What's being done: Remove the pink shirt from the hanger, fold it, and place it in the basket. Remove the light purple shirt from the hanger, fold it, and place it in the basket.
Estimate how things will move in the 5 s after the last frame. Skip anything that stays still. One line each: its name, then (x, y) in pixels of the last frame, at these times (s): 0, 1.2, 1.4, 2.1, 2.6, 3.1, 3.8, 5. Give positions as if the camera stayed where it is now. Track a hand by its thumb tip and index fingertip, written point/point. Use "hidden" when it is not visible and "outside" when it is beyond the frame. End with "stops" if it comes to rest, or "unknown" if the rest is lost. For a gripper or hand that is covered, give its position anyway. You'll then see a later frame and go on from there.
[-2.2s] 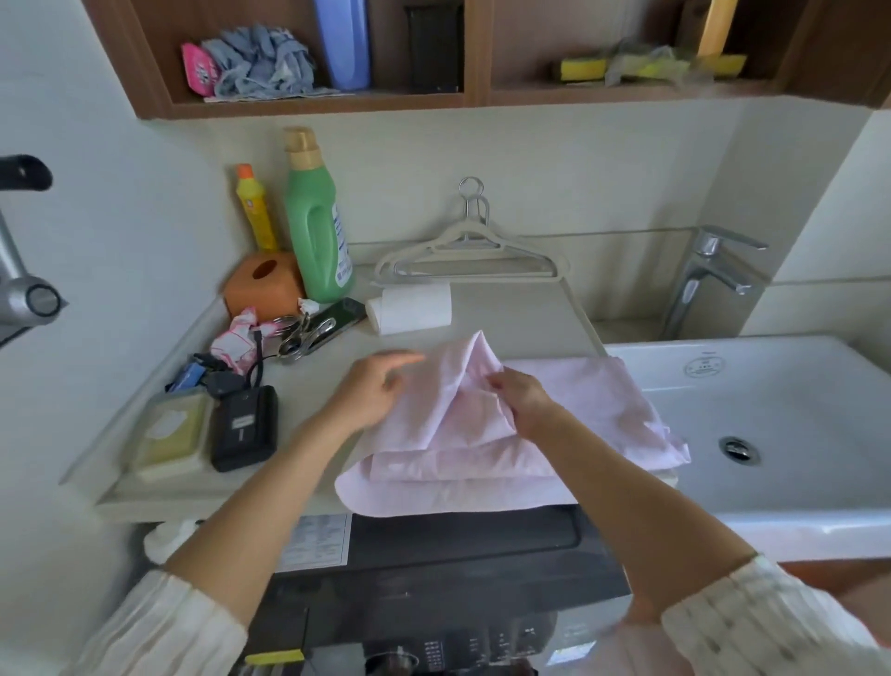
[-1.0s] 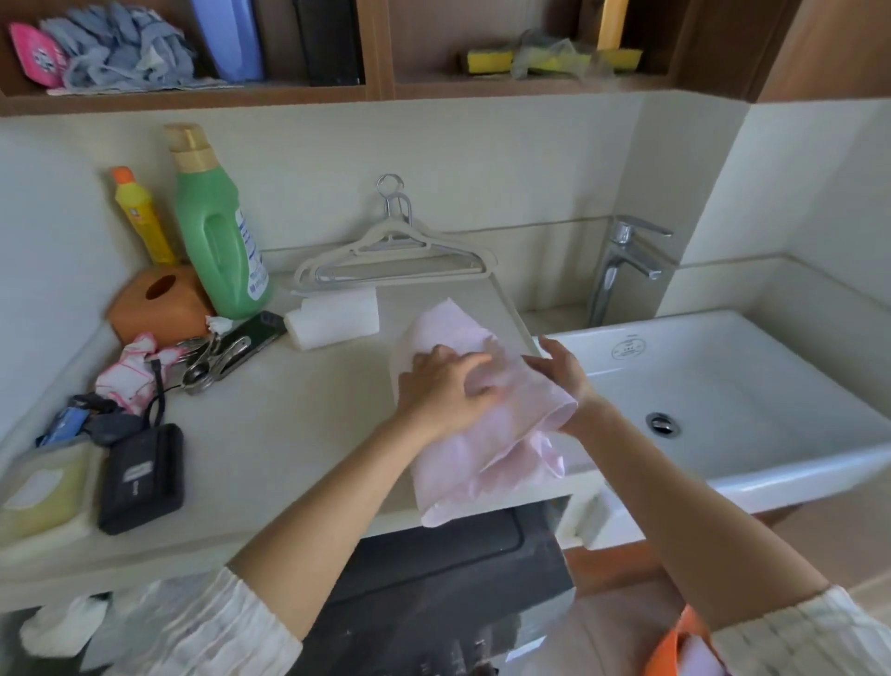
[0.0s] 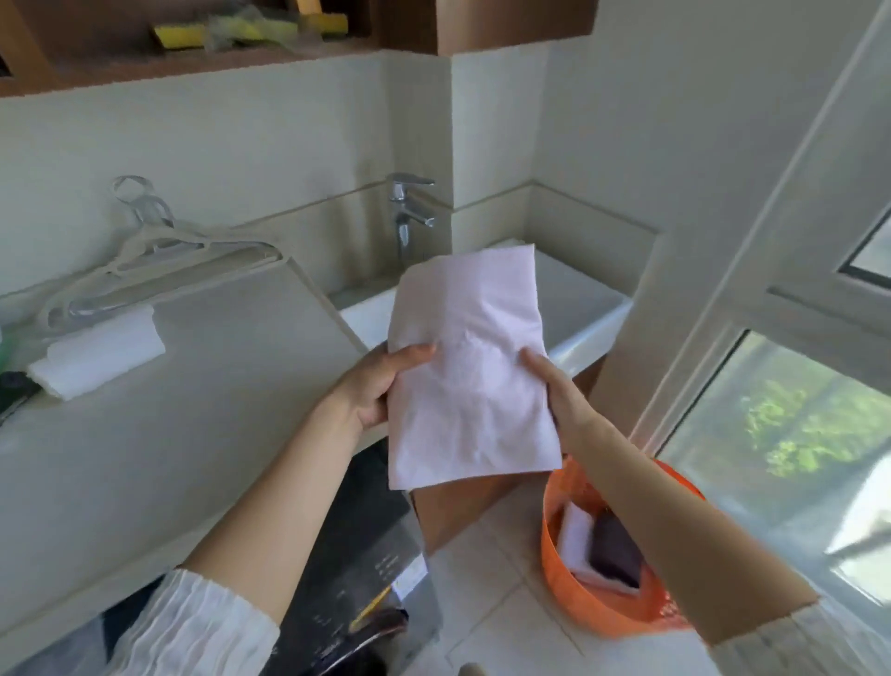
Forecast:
pink shirt: (469, 369) (623, 519) (608, 540) (620, 539) stops
left hand: (446, 358)/(448, 342) (614, 502)/(591, 489) (605, 518)/(588, 492) (735, 449)/(722, 457) outside unknown
right hand: (513, 357)/(481, 362) (644, 533)/(640, 527) (633, 551)/(637, 543) (766, 479)/(761, 490) outside unknown

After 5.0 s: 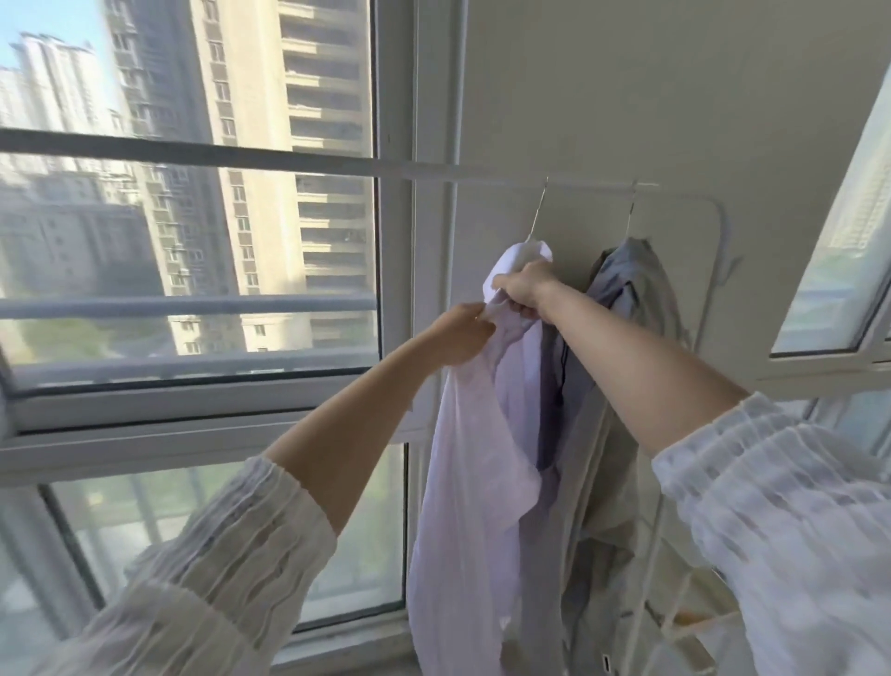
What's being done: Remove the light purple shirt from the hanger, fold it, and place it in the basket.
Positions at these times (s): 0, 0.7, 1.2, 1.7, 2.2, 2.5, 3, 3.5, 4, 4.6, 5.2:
light purple shirt: (476, 467) (345, 494) outside outside outside outside hidden hidden hidden hidden hidden
white hanger with metal hook: (526, 255) (235, 257) outside outside outside outside hidden hidden hidden hidden hidden
left hand: (482, 325)/(489, 332) (151, 375)/(184, 350) outside outside outside unknown
right hand: (494, 286)/(503, 303) (187, 298)/(180, 336) outside outside outside outside unknown

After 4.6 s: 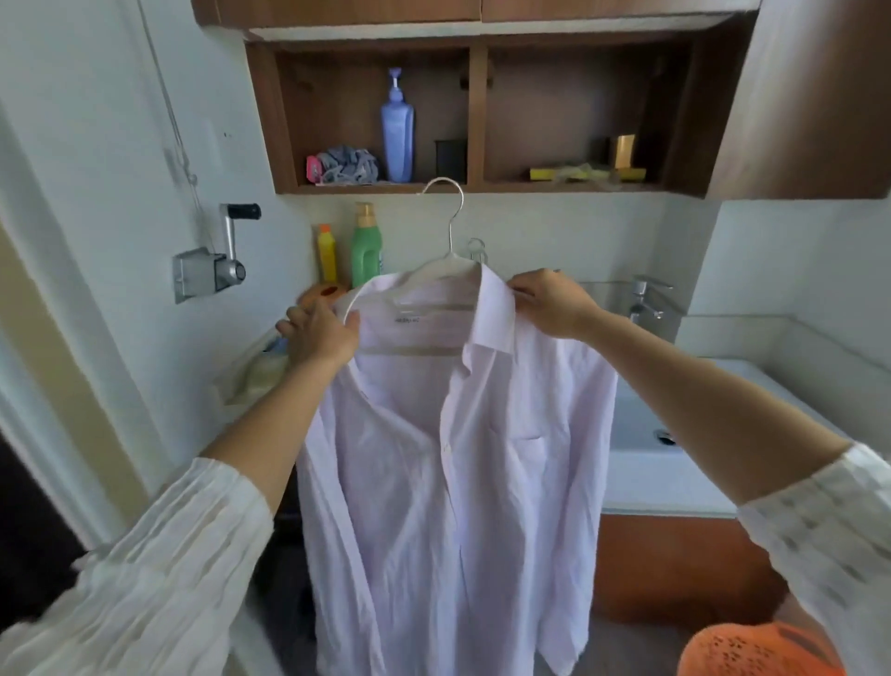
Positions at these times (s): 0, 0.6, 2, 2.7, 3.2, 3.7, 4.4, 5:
light purple shirt: (452, 481) (448, 378) (443, 438) (438, 422) (457, 422) stops
white hanger with metal hook: (443, 286) (440, 205) (428, 311) (448, 290) (428, 221) (445, 245) (471, 277) (473, 278)
left hand: (353, 309)/(320, 309) (371, 225)/(344, 220) (364, 335)/(371, 330) (356, 326)/(363, 327) (420, 268)/(416, 263) (398, 258)/(369, 243) (433, 286)/(431, 286) (419, 284)/(420, 286)
right hand: (511, 294)/(511, 303) (490, 208)/(482, 211) (431, 295)/(444, 315) (462, 275)/(466, 291) (453, 210)/(448, 226) (449, 237)/(456, 240) (476, 278)/(480, 268) (453, 310)/(468, 317)

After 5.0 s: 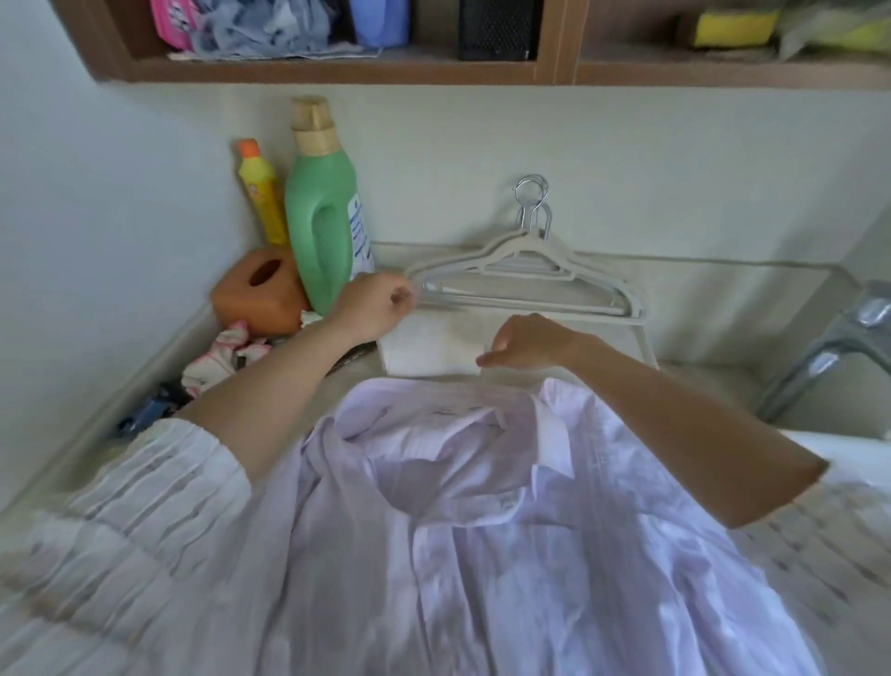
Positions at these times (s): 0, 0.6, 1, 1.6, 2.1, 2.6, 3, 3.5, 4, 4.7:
light purple shirt: (466, 557) (465, 558) (466, 587) (454, 605) (454, 598) outside outside outside outside outside
left hand: (411, 300)/(414, 300) (358, 355)/(370, 353) (337, 447)/(319, 426) (254, 459)/(229, 453) (166, 471)/(144, 465) (95, 469)/(113, 486) outside outside outside outside
right hand: (477, 361)/(505, 366) (549, 326)/(548, 333) (567, 397)/(555, 375) (583, 407)/(603, 412) (628, 383)/(622, 381) (879, 447)/(864, 425) unknown

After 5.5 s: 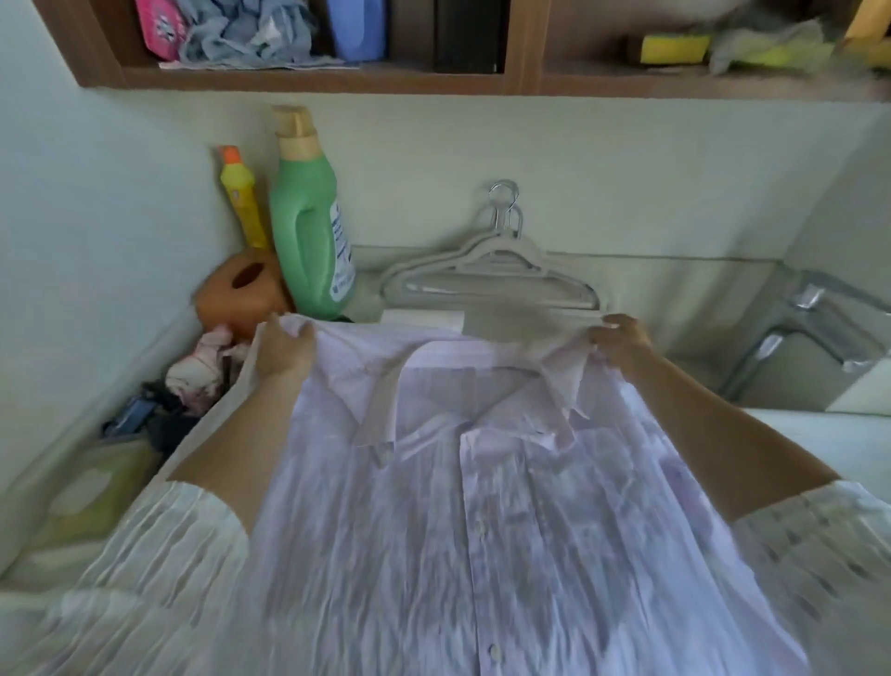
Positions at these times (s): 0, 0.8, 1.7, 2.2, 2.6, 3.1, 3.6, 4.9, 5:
light purple shirt: (476, 523) (466, 475) (458, 478) (442, 528) (431, 549) (426, 581) (439, 589) (443, 638) (451, 648)
left hand: (309, 320)/(299, 336) (393, 301)/(398, 313) (352, 312)/(356, 293) (240, 468)/(207, 447) (136, 515)/(126, 531) (198, 319)/(222, 320) (294, 491)/(292, 436) (377, 502)/(378, 456) (405, 542)/(396, 486)
right hand: (587, 331)/(597, 321) (539, 299)/(529, 311) (433, 312)/(428, 293) (313, 452)/(322, 404) (309, 456)/(320, 407) (223, 471)/(219, 443) (463, 323)/(446, 330) (598, 670)/(599, 628) outside

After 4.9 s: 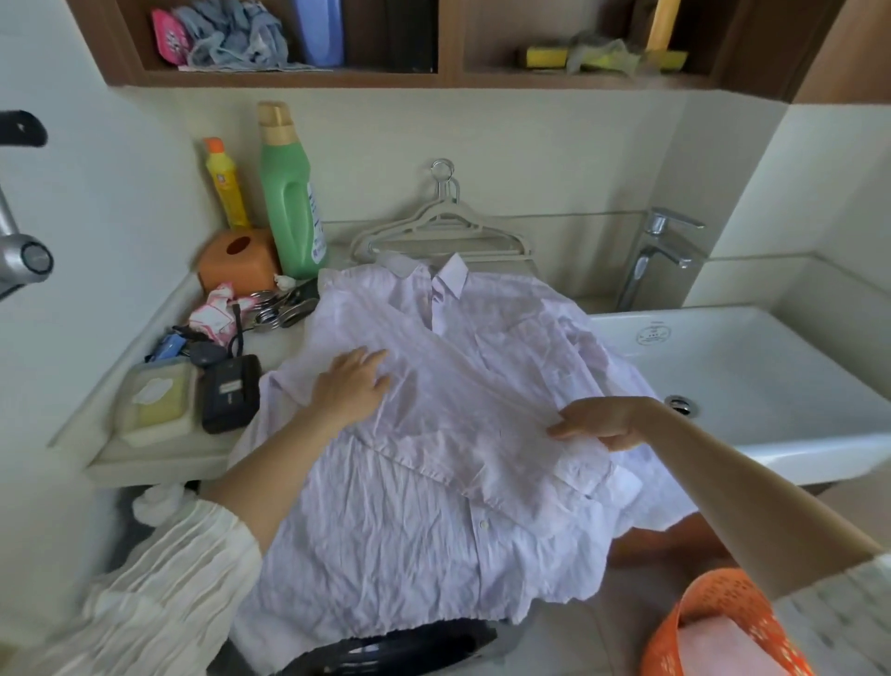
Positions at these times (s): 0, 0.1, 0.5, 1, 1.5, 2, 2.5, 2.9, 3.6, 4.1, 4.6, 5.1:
light purple shirt: (445, 453) (452, 455) (469, 447) (470, 436) (450, 429) (459, 413) (471, 405) (483, 402) (497, 388) (487, 435) (481, 429) (468, 447)
left hand: (387, 375)/(381, 351) (410, 401)/(396, 374) (423, 381)/(417, 359) (407, 347)/(410, 354) (407, 358)/(394, 363) (513, 318)/(505, 301) (543, 321)/(532, 312) (537, 327)/(525, 310) (464, 263)/(499, 283) (440, 339)/(444, 351) (387, 331)/(405, 328) (430, 365)/(425, 390)
right hand: (546, 437)/(546, 430) (552, 461)/(555, 451) (570, 455)/(571, 470) (518, 259)/(491, 263) (495, 301)/(487, 312) (601, 326)/(588, 325) (607, 402)/(611, 401) (656, 340)/(636, 339) (574, 233)/(558, 214) (547, 402)/(508, 356) (588, 342)/(586, 339) (541, 358)/(522, 359)

